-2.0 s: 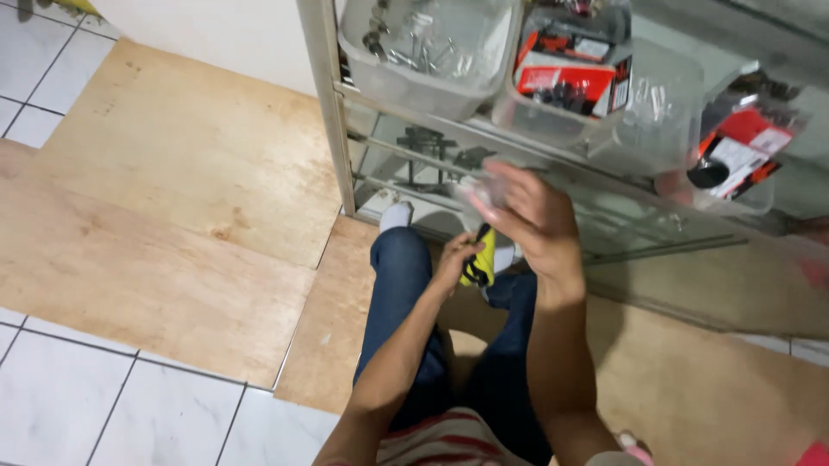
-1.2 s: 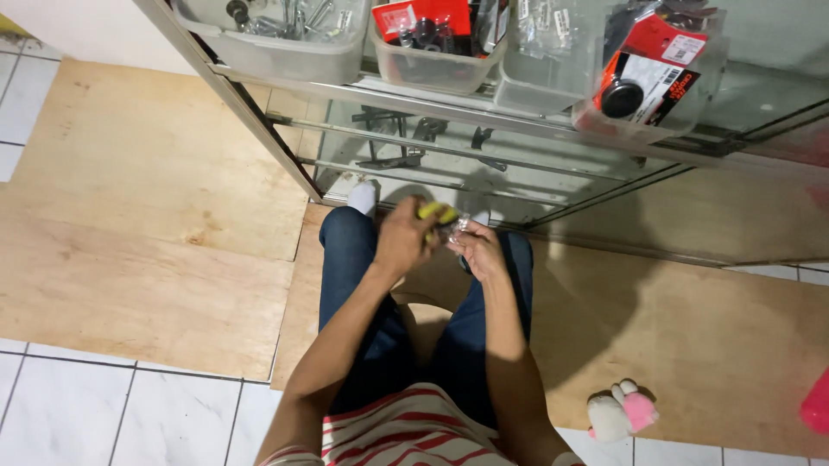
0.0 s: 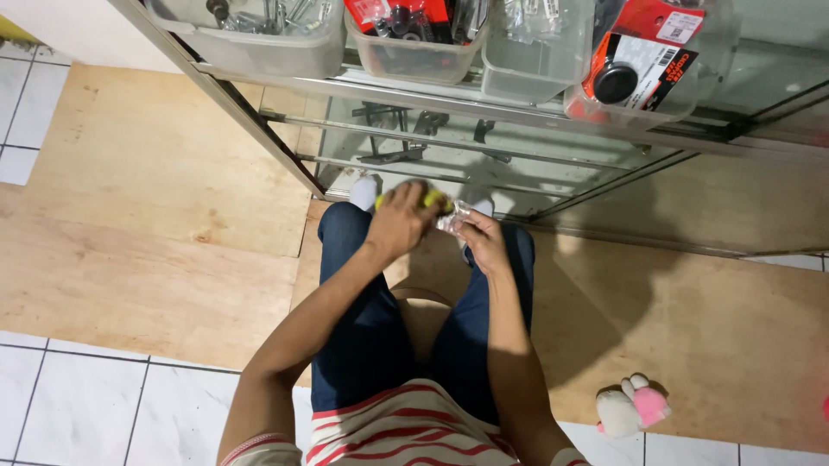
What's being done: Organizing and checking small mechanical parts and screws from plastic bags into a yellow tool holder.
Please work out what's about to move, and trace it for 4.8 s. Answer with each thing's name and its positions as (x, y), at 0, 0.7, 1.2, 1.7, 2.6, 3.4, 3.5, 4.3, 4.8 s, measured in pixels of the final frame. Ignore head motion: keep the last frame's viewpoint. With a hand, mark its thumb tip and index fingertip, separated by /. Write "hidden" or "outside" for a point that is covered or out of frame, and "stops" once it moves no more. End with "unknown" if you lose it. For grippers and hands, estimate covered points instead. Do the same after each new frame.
yellow and black brush: (421, 199) (431, 220) (437, 233) (420, 241) (416, 235) (434, 244) (426, 231) (433, 234) (429, 228)
small clear bag of metal parts: (453, 219) (463, 223) (456, 222) (445, 234) (443, 248) (443, 227) (451, 223) (461, 231) (458, 226)
left hand: (425, 228)/(438, 202) (440, 248)/(450, 224) (439, 259)/(454, 233) (423, 268)/(443, 252) (418, 259)/(433, 241) (436, 266)/(456, 248) (430, 255)/(449, 235) (433, 259)/(450, 242) (432, 252)/(449, 234)
right hand: (459, 226)/(455, 212) (459, 229)/(458, 227) (462, 229)/(456, 223) (453, 243)/(444, 234) (447, 253)/(438, 247) (453, 241)/(444, 236) (454, 237)/(445, 230) stops

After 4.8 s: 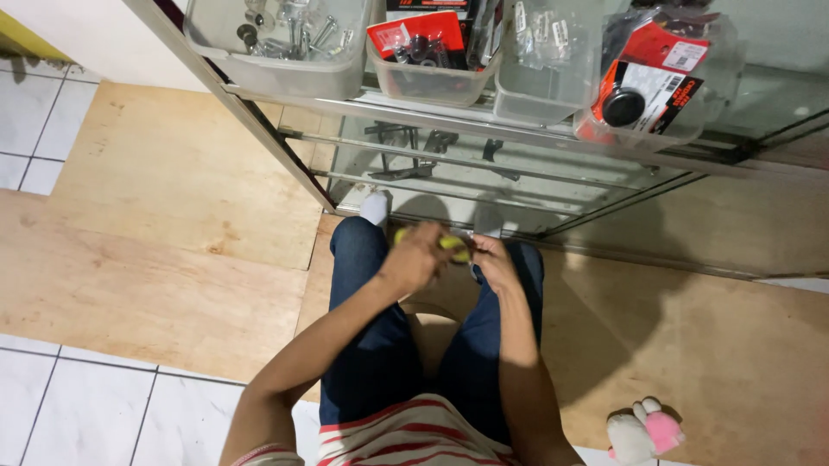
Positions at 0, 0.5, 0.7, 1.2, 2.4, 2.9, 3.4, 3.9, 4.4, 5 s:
yellow and black brush: (437, 241) (439, 249) (405, 217) (405, 224) (442, 245) (393, 209) (415, 219) stops
small clear bag of metal parts: (465, 239) (461, 239) (452, 250) (449, 252) (466, 238) (477, 231) (429, 210) (372, 128) (311, 39) hidden
left hand: (439, 264)/(457, 247) (437, 271)/(456, 254) (417, 235)/(432, 219) (417, 243)/(427, 223) (447, 265)/(460, 251) (393, 215)/(391, 192) (418, 225)/(416, 200) stops
right hand: (463, 252)/(456, 243) (463, 251)/(456, 243) (459, 253)/(453, 246) (456, 252)/(450, 249) (475, 243)/(467, 235) (483, 230)/(478, 221) (424, 210)/(423, 201) outside (277, 30)/(291, 22) outside

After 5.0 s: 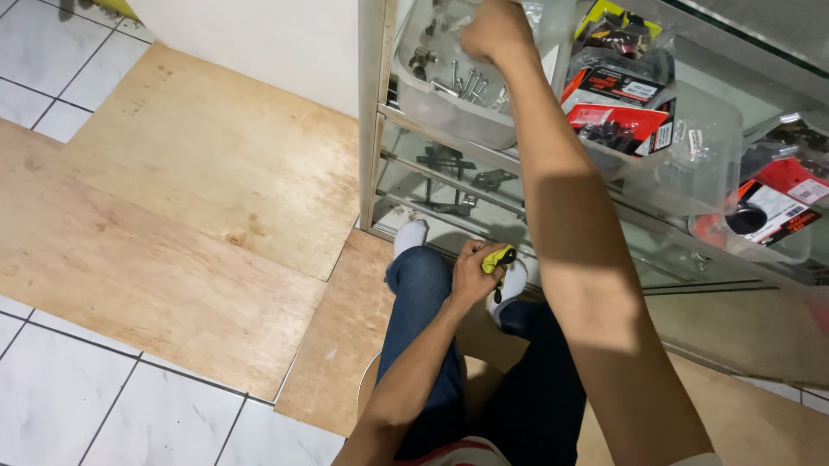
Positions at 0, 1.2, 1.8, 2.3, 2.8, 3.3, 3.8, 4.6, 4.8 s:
yellow and black brush: (499, 261) (561, 299) (558, 276) (549, 275) (556, 275) (563, 279) (557, 277) (578, 337) (554, 280)
left hand: (502, 269)/(503, 244) (552, 320)/(581, 304) (554, 301)/(583, 286) (550, 304)/(573, 289) (555, 303)/(581, 283) (568, 307)/(587, 278) (569, 307)/(579, 276) (566, 367)/(594, 353) (564, 309)/(575, 284)
right hand: (477, 35)/(485, 29) (544, 291)/(539, 283) (560, 297)/(558, 284) (565, 303)/(557, 293) (565, 309)/(560, 297) (565, 309)/(558, 297) (564, 309)/(559, 298) (564, 320)/(557, 306) (558, 316)/(555, 304)

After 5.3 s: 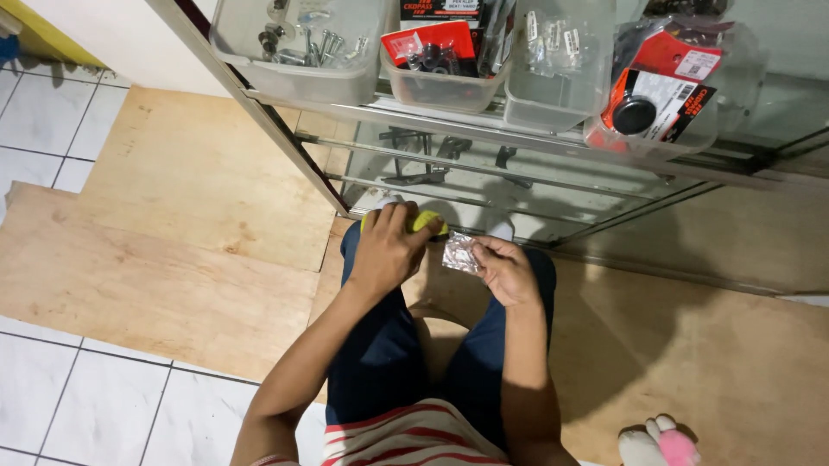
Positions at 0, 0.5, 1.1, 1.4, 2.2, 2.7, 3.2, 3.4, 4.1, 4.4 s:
yellow and black brush: (417, 223) (410, 222) (451, 258) (413, 223) (456, 265) (459, 265) (454, 261) (417, 216) (448, 248) (455, 254)
small clear bag of metal parts: (460, 252) (460, 253) (463, 240) (459, 259) (452, 244) (452, 242) (453, 244) (465, 259) (477, 270) (486, 270)
left hand: (424, 244)/(440, 224) (419, 248)/(429, 216) (442, 277)/(462, 250) (425, 247)/(436, 221) (457, 301)/(482, 271) (457, 288)/(475, 264) (455, 299)/(478, 275) (431, 244)/(439, 214) (458, 284)/(471, 253) (465, 287)/(481, 256)

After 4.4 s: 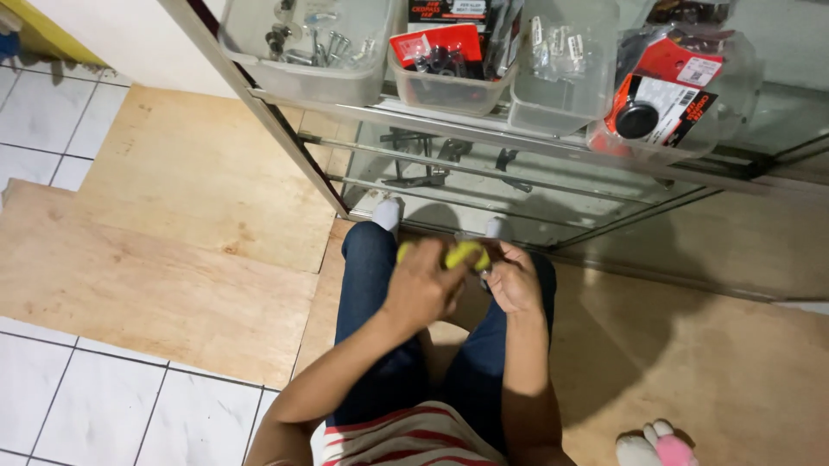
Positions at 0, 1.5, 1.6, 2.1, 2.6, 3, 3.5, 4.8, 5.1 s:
yellow and black brush: (453, 255) (452, 241) (455, 232) (455, 305) (455, 245) (445, 228) (451, 283) (435, 262) (422, 246)
small clear bag of metal parts: (484, 272) (481, 264) (479, 258) (477, 239) (450, 225) (468, 251) (470, 237) (473, 247) (471, 239)
left hand: (464, 288)/(479, 256) (459, 274)/(470, 239) (461, 269)/(473, 232) (451, 323)/(468, 293) (465, 276)/(474, 244) (458, 267)/(468, 228) (447, 303)/(461, 268) (437, 288)/(456, 262) (429, 271)/(438, 241)
right hand: (487, 249)/(482, 246) (486, 257)/(481, 238) (485, 247)/(482, 246) (506, 234)/(483, 221) (502, 230)/(486, 226) (501, 233)/(480, 229) (495, 239)/(474, 225) (483, 230)/(463, 233) (492, 230)/(479, 240)

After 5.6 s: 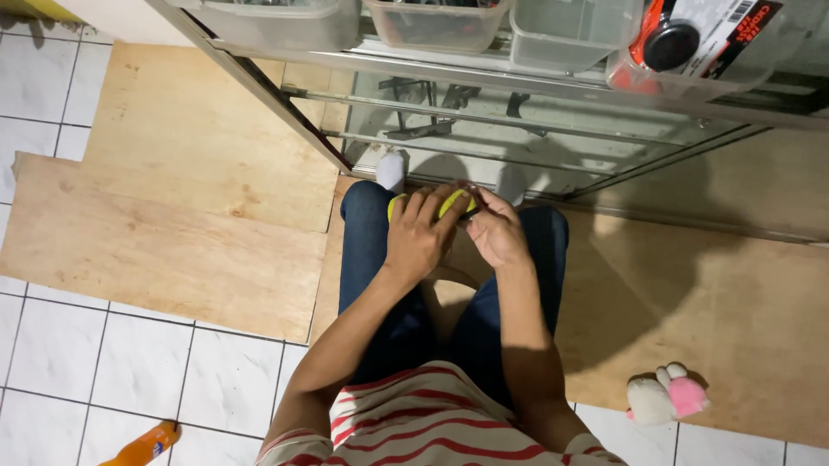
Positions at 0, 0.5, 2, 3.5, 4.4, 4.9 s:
yellow and black brush: (442, 205) (448, 207) (424, 166) (457, 220) (456, 216) (463, 204)
small clear bag of metal parts: (470, 195) (454, 184) (475, 189) outside hidden hidden
left hand: (453, 224)/(465, 192) (454, 230)/(467, 202) (443, 190)/(453, 156) (460, 228)/(461, 207) (461, 223)/(459, 199) (467, 212)/(464, 190)
right hand: (469, 215)/(462, 185) (483, 198)/(471, 177) (496, 194)/(487, 178) outside (456, 32)/(471, 27) outside

